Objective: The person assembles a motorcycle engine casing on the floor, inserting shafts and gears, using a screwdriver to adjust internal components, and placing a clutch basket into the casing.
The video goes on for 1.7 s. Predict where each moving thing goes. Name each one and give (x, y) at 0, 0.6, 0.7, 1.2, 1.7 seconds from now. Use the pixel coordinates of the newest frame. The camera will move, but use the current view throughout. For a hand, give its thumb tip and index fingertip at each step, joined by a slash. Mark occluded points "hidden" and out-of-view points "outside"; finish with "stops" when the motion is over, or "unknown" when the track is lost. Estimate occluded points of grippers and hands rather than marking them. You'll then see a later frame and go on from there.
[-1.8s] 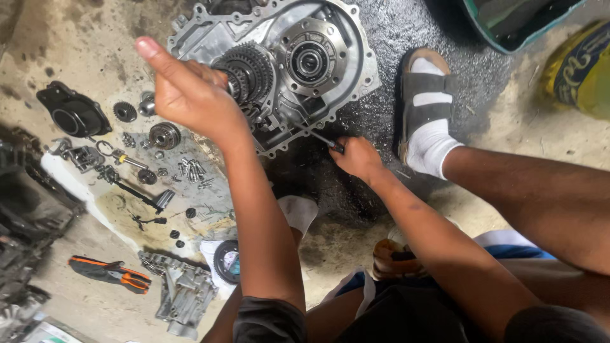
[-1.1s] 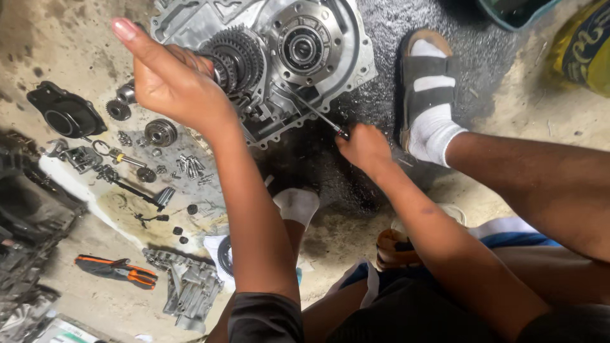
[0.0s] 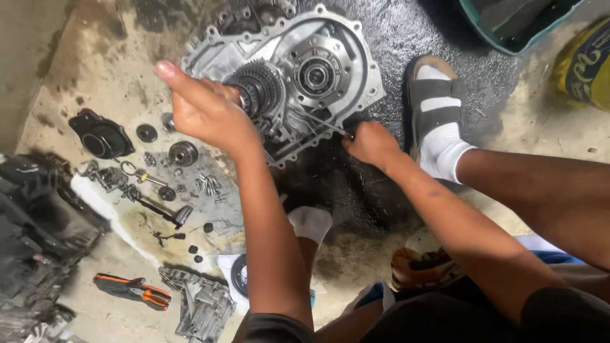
screwdriver with red and black handle: (335, 130) (342, 134) (341, 135) (373, 156) hidden
left hand: (171, 65)/(221, 90) (179, 75)/(223, 102) (171, 72)/(220, 100) (174, 74)/(218, 95) (223, 54)/(244, 80)
right hand: (345, 148)/(356, 139) (349, 145)/(357, 141) (349, 144)/(359, 140) (380, 180)/(392, 173) (312, 119)/(310, 88)

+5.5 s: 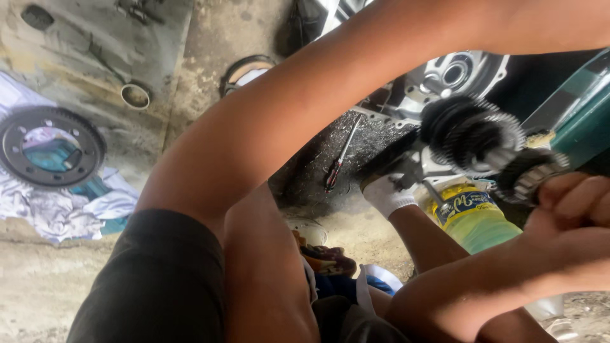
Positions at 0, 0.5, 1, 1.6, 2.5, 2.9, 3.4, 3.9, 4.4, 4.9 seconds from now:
gear shaft assembly with shift fork: (486, 145) (444, 160) (407, 162) (334, 104) (361, 47) (385, 46) (407, 65) (328, 40) (319, 16) (306, 17)
right hand: outside/(593, 238) outside/(542, 248) (590, 212)/(512, 251) (514, 133)/(449, 203) outside/(450, 111) (328, 28)/(315, 83) (390, 125)/(434, 77) outside (321, 137)/(352, 106) (300, 77)/(326, 52)

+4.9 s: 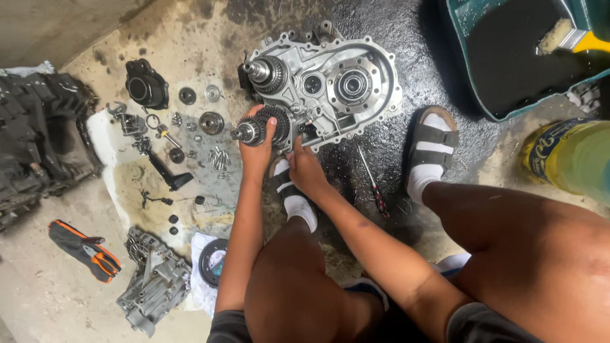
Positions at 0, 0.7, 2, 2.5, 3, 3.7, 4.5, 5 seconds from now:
gear shaft assembly with shift fork: (262, 129) (263, 125) (265, 124) (262, 126) (259, 125) (265, 116) (269, 116) (263, 122)
left hand: (275, 119)/(262, 106) (294, 131)/(264, 107) (294, 131)/(266, 107) (293, 130)/(266, 109) (292, 124)/(260, 100) (286, 125)/(240, 99) (298, 122)/(262, 100) (295, 125)/(261, 103)
right hand: (289, 153)/(297, 133) (319, 155)/(330, 146) (328, 162)/(325, 165) (330, 171)/(325, 172) (312, 180)/(310, 185) (316, 184)/(318, 175) (414, 45)/(433, 17) (459, 58)/(481, 34)

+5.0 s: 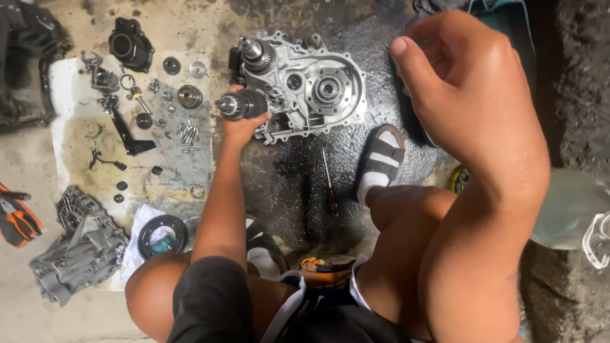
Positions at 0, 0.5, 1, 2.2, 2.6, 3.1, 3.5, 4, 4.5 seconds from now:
gear shaft assembly with shift fork: (242, 105) (235, 107) (235, 107) (234, 108) (231, 108) (235, 107) (240, 108) (255, 115) (258, 125)
left hand: (270, 115)/(244, 88) (264, 119)/(238, 91) (263, 119)/(236, 91) (263, 120)/(238, 93) (261, 121)/(234, 92) (264, 118)/(238, 91) (268, 118)/(242, 90) (269, 127)/(249, 94) (261, 126)/(235, 95)
right hand: (397, 46)/(414, 39) (501, 17)/(496, 38) (544, 33)/(512, 35) (505, 57)/(490, 60) (512, 52)/(490, 64) (517, 24)/(489, 50) (330, 87)/(341, 89) (275, 129)/(283, 124) (286, 118)/(291, 116)

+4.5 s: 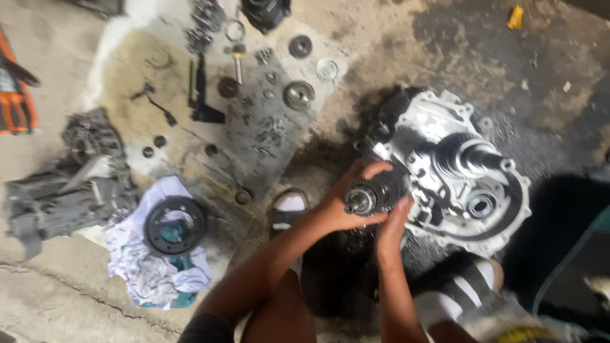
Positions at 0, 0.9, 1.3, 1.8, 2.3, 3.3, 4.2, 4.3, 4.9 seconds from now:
gear shaft assembly with shift fork: (375, 192) (337, 191) (343, 229) (345, 213) (251, 213) (205, 175) (209, 177) (203, 175) (206, 179)
left hand: (391, 214)/(389, 166) (360, 187)/(356, 168) (384, 231)/(377, 202) (366, 213)/(348, 194) (254, 206)/(247, 204) (193, 165)/(208, 169) (189, 191)/(191, 192) (171, 208)/(160, 208) (164, 227)/(162, 238)
right hand: (406, 199)/(402, 187) (373, 195)/(390, 185) (377, 232)/(381, 219) (376, 212)/(369, 209) (278, 206)/(277, 208) (212, 182)/(236, 171) (217, 197)/(231, 169) (219, 199)/(232, 171) (253, 227)/(262, 206)

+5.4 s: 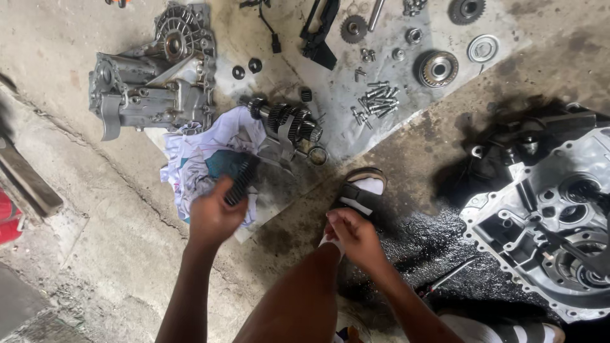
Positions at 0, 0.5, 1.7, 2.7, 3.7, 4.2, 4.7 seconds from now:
large dark ring gear: (240, 181) (307, 146) (289, 127) (396, 241) (555, 258) (550, 254) (559, 260)
left hand: (244, 194)/(239, 189) (301, 142)/(289, 135) (285, 113)/(276, 103) (416, 279)/(418, 236) (520, 282)/(548, 276) (506, 283)/(535, 269) (486, 280)/(517, 263)
right hand: (332, 218)/(326, 215) (372, 200)/(366, 196) (353, 220)/(354, 210) (463, 268)/(418, 276) (594, 291)/(606, 274) (576, 286)/(586, 273) (598, 298)/outside

